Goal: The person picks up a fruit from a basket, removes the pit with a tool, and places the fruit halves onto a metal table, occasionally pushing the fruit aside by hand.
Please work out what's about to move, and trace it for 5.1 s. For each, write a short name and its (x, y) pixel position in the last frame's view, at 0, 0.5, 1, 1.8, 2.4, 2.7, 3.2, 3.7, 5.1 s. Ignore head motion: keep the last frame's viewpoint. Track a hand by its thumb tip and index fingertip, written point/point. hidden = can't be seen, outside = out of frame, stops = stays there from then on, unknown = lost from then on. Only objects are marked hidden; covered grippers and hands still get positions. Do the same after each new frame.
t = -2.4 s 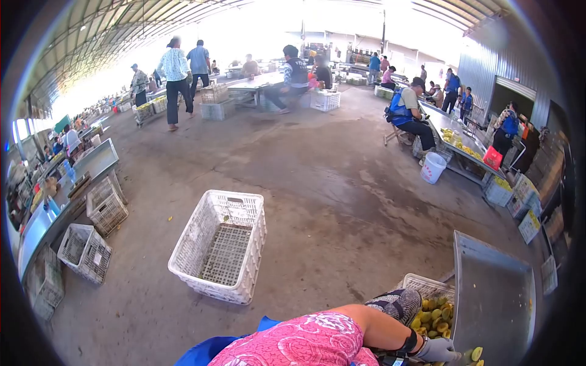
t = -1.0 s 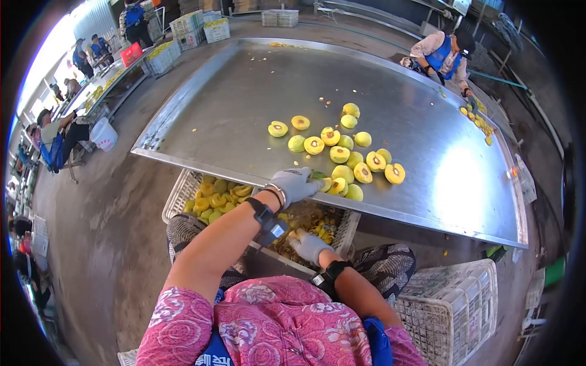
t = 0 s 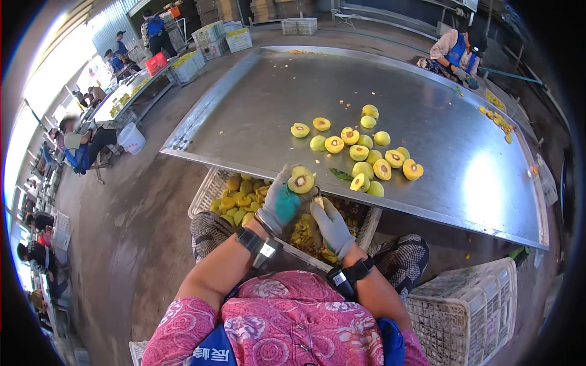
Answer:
small pitting knife: (319, 199) (307, 198) (306, 200) (301, 206) (295, 206) (297, 207) (297, 211) (296, 212) (311, 210)
yellow-green peach half: (300, 180) (299, 190) (302, 189) (299, 195) (296, 197) (298, 198) (296, 199) (300, 203) hidden
left hand: (293, 170)/(305, 169) (289, 177)/(301, 175) (289, 168)/(304, 178) (290, 172)/(305, 184) (287, 170)/(302, 186) (287, 172)/(303, 188) (288, 176)/(302, 191) (298, 174)/(311, 200) (329, 153)/(326, 135)
right hand: (313, 206)/(309, 211) (301, 203)/(297, 201) (300, 205)/(293, 205) (298, 209)/(293, 220) (298, 213)/(291, 226) (299, 211)/(292, 225) (297, 212)/(290, 227) (298, 215)/(292, 230) (309, 218)/(307, 226)

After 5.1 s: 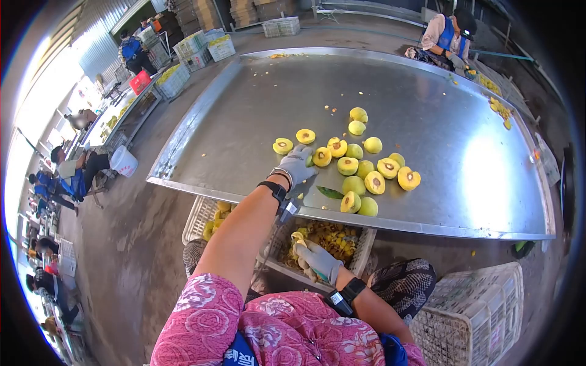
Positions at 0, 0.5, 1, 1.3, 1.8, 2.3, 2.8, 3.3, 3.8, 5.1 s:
small pitting knife: (299, 238) (300, 231) (295, 228) (292, 231) (288, 234) (286, 240) (276, 258) (289, 236) (293, 228) (293, 234)
yellow-green peach half: (309, 158) (290, 201) (282, 229) (283, 230) (282, 231) (284, 235) (267, 241) hidden hidden hidden
yellow-green peach half: (283, 146) (283, 146) (283, 146) (283, 146) (283, 146) (283, 146) (283, 146) (283, 146) (287, 167) (289, 225)
left hand: (315, 171)/(311, 150) (280, 186)/(291, 181) (269, 211)/(284, 206) (270, 212)/(285, 209) (267, 202)/(289, 211) (275, 202)/(295, 220) (249, 207)/(269, 220) (276, 150)/(259, 142) (291, 169)/(289, 157) (277, 203)/(295, 210)
right hand: (296, 247)/(296, 254) (304, 234)/(291, 246) (290, 236)/(291, 235) (286, 237)/(291, 231) (283, 242)/(280, 239) (283, 245)/(279, 254) (285, 248)/(274, 267) (290, 242)/(286, 255) (297, 233)/(287, 246) (288, 240)/(284, 241)

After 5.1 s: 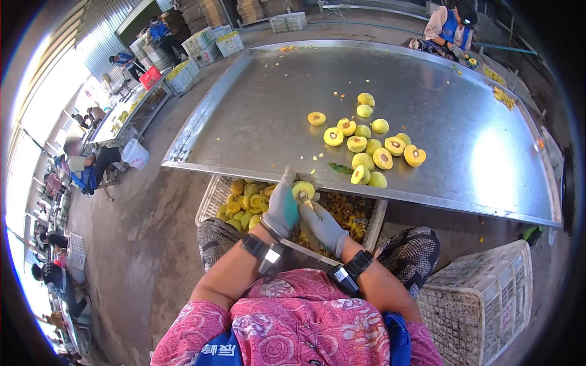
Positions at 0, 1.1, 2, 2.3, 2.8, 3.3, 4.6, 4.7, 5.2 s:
small pitting knife: (307, 201) (290, 223) (315, 214) (318, 244) (300, 204) (289, 198) (280, 226) (280, 227) (307, 222)
yellow-green peach half: (303, 191) (283, 204) hidden hidden hidden hidden hidden hidden hidden
yellow-green peach half: (333, 136) (333, 136) (337, 142) (291, 156) (281, 182) (282, 190) (286, 209) (286, 208) hidden
left hand: (292, 170)/(308, 177) (266, 179)/(284, 191) (338, 144)/(334, 133) (292, 156)/(296, 146) (262, 175)/(273, 168) (261, 179)/(280, 175) (272, 180)/(293, 200) (270, 182)/(292, 199) (280, 166)/(277, 157)
right hand: (303, 206)/(299, 210) (300, 214)/(291, 233) (312, 217)/(314, 227) (313, 240)/(320, 242) (293, 213)/(301, 211) (283, 206)/(290, 203) (286, 219)/(281, 238) (287, 220)/(280, 239) (309, 215)/(302, 228)

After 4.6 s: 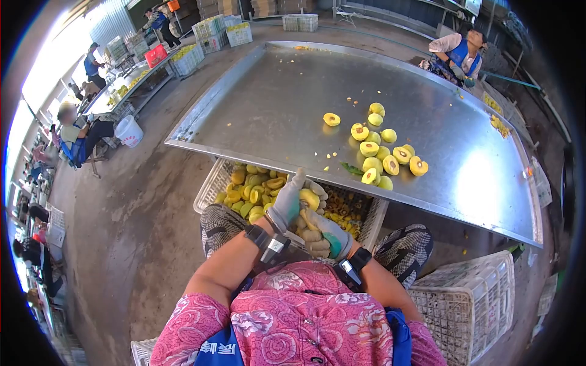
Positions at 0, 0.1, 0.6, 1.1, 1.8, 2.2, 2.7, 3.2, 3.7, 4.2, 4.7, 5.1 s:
small pitting knife: (305, 214) (305, 216) (319, 215) (327, 207) (331, 196) (325, 189) (317, 191) (310, 191) (307, 193) (303, 201) stops
yellow-green peach half: (371, 177) (371, 177) (371, 177) (370, 179) (311, 166) (313, 182) (312, 181) (308, 181) (305, 183) (298, 186) stops
left hand: (299, 169)/(317, 191) (296, 171)/(315, 190) (306, 157)/(302, 149) (370, 178)/(384, 173) (301, 154)/(317, 157) (302, 171)/(315, 166) (299, 167)/(314, 168) (295, 158)/(316, 167) (290, 162)/(310, 168) (289, 162)/(304, 172) (283, 160)/(300, 173) (283, 161)/(301, 174)
right hand: (311, 208)/(304, 226) (313, 209)/(303, 227) (321, 208)/(314, 220) (328, 209)/(320, 220) (328, 201)/(323, 207) (320, 194)/(318, 194) (311, 198)/(308, 195) (313, 194)/(305, 209) (308, 196)/(303, 214) (307, 195)/(300, 214) (300, 200)/(295, 216) (297, 202)/(292, 214)

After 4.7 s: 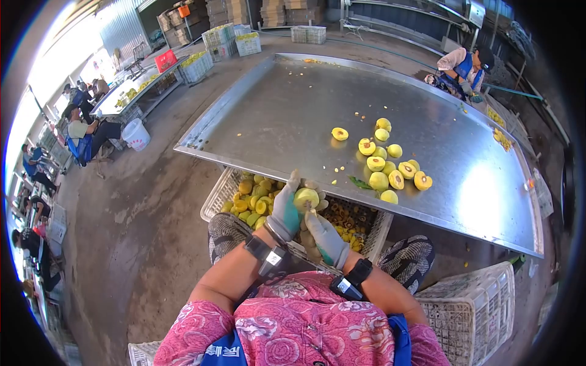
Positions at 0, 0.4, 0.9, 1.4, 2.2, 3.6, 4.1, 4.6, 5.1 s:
small pitting knife: (310, 211) (313, 210) (308, 231) (308, 231) (309, 232) (314, 222) (326, 218) (343, 235) (338, 236)
yellow-green peach half: (306, 199) (307, 201) (306, 202) (305, 203) (312, 214) (306, 204) (318, 211) hidden hidden
left hand: (295, 173)/(312, 185) (296, 174)/(312, 187) (297, 191)/(306, 196) (298, 183)/(310, 193) (318, 193)/(325, 205) (295, 182)/(309, 191) (316, 203)/(317, 203) (345, 205)/(339, 193) (395, 200)/(392, 194)
right hand: (311, 212)/(305, 227) (308, 214)/(302, 225) (312, 214)/(301, 233) (307, 217)/(299, 229) (313, 221)/(307, 241) (321, 217)/(311, 234) (323, 225)/(331, 218) (341, 242)/(347, 234) (339, 243)/(342, 236)

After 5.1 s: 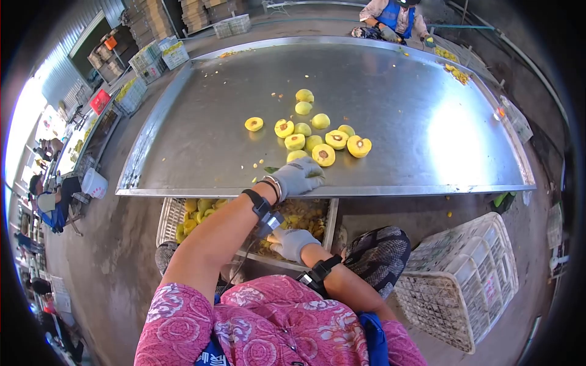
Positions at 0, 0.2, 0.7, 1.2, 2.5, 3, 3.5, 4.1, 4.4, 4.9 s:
small pitting knife: (272, 238) (271, 237) (270, 204) (255, 205) (246, 218) (238, 236) (246, 231) (256, 231) (267, 234) (264, 240)
yellow-green peach half: (314, 174) (284, 171) (246, 182) (245, 201) (244, 205) (237, 218) hidden hidden hidden hidden
yellow-green peach half: (297, 157) (276, 150) stops
green leaf: (272, 170) (246, 166) (243, 169) (240, 173) (240, 173) (240, 173) (240, 173) hidden hidden hidden
left hand: (321, 183)/(319, 175) (293, 182)/(282, 163) (235, 183)/(244, 168) (231, 195)/(241, 186) (221, 184)/(244, 196) (219, 194)/(240, 213) (212, 180)/(203, 168) (268, 184)/(269, 184) (260, 213)/(259, 208) (263, 156)/(255, 139)
right hand: (273, 246)/(278, 236) (272, 244)/(278, 235) (266, 215)/(268, 217) (252, 213)/(253, 214) (242, 224)/(241, 227) (243, 228)/(237, 248) (249, 240)/(253, 247) (260, 235)/(261, 246) (268, 243)/(272, 245) (261, 250)/(272, 242)

